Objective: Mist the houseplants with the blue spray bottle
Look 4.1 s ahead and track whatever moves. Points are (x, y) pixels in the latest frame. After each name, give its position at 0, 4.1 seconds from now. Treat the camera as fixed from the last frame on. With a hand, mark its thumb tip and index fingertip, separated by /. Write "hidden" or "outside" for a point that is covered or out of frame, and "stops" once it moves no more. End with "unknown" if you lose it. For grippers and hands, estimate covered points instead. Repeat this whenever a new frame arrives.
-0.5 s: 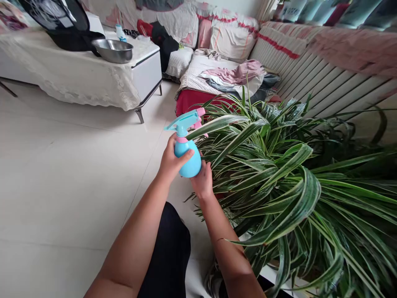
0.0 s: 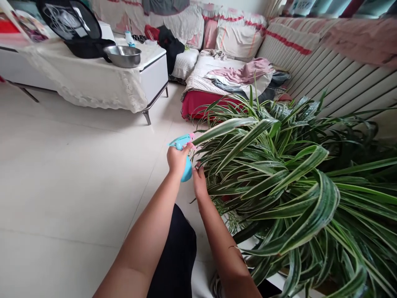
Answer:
blue spray bottle with pink nozzle: (185, 162) outside
left hand: (193, 141)/(190, 146) outside

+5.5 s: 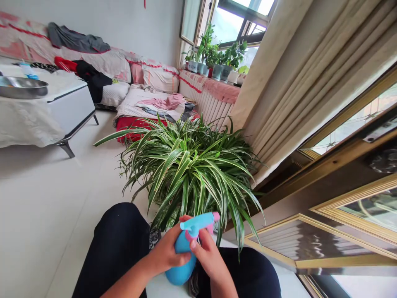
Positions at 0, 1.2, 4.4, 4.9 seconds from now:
blue spray bottle with pink nozzle: (185, 250) (194, 241) hidden (240, 218)
left hand: (194, 253)/(198, 228) (184, 225)/(202, 235) unknown
right hand: (189, 240)/(181, 221) (194, 220)/(205, 199) unknown

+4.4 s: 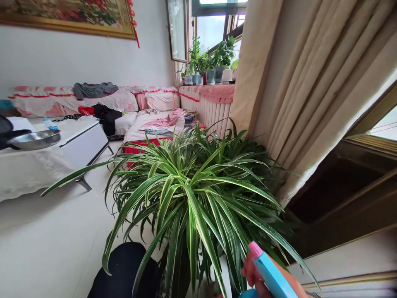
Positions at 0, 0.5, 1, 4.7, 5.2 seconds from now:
blue spray bottle with pink nozzle: hidden (267, 287) (227, 251) hidden outside

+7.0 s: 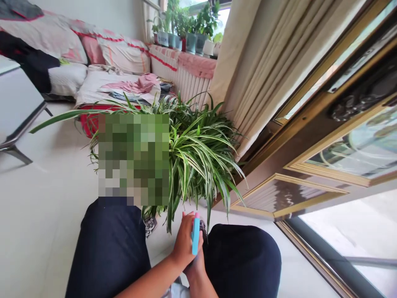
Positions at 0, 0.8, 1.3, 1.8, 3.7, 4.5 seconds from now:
blue spray bottle with pink nozzle: (195, 244) (188, 242) (198, 247) (193, 251) (155, 237) (114, 235)
left hand: (200, 230)/(201, 216) (194, 225)/(196, 218) (209, 229)/(211, 218) (202, 228)/(205, 221) (157, 209)/(163, 200) (107, 210)/(120, 207)

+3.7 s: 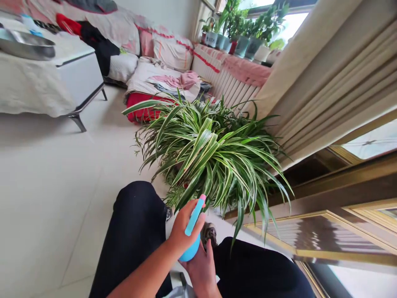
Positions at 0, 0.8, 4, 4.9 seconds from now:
blue spray bottle with pink nozzle: (190, 236) (162, 223) (228, 204) (254, 225)
left hand: (203, 211)/(205, 202) (160, 198)/(166, 196) (219, 197)/(228, 198) (232, 214)/(243, 216)
right hand: (207, 236)/(191, 229) (200, 236)/(191, 224) (228, 170)/(226, 171) (275, 199)/(274, 185)

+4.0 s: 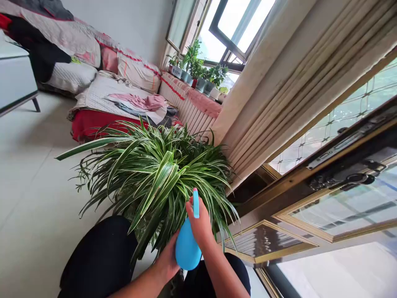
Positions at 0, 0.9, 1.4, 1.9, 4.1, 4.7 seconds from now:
blue spray bottle with pink nozzle: (189, 238) (211, 256) (216, 227) (212, 225) (210, 238) (201, 243)
left hand: (182, 229)/(190, 229) (193, 248)/(204, 246) (205, 226)/(206, 229) (204, 225)/(205, 228) (175, 203)/(182, 200) (172, 203)/(180, 201)
right hand: (187, 203)/(186, 203) (225, 225)/(225, 210) (229, 207)/(225, 204) (219, 204)/(218, 202) (206, 210)/(205, 212) (196, 219)/(194, 216)

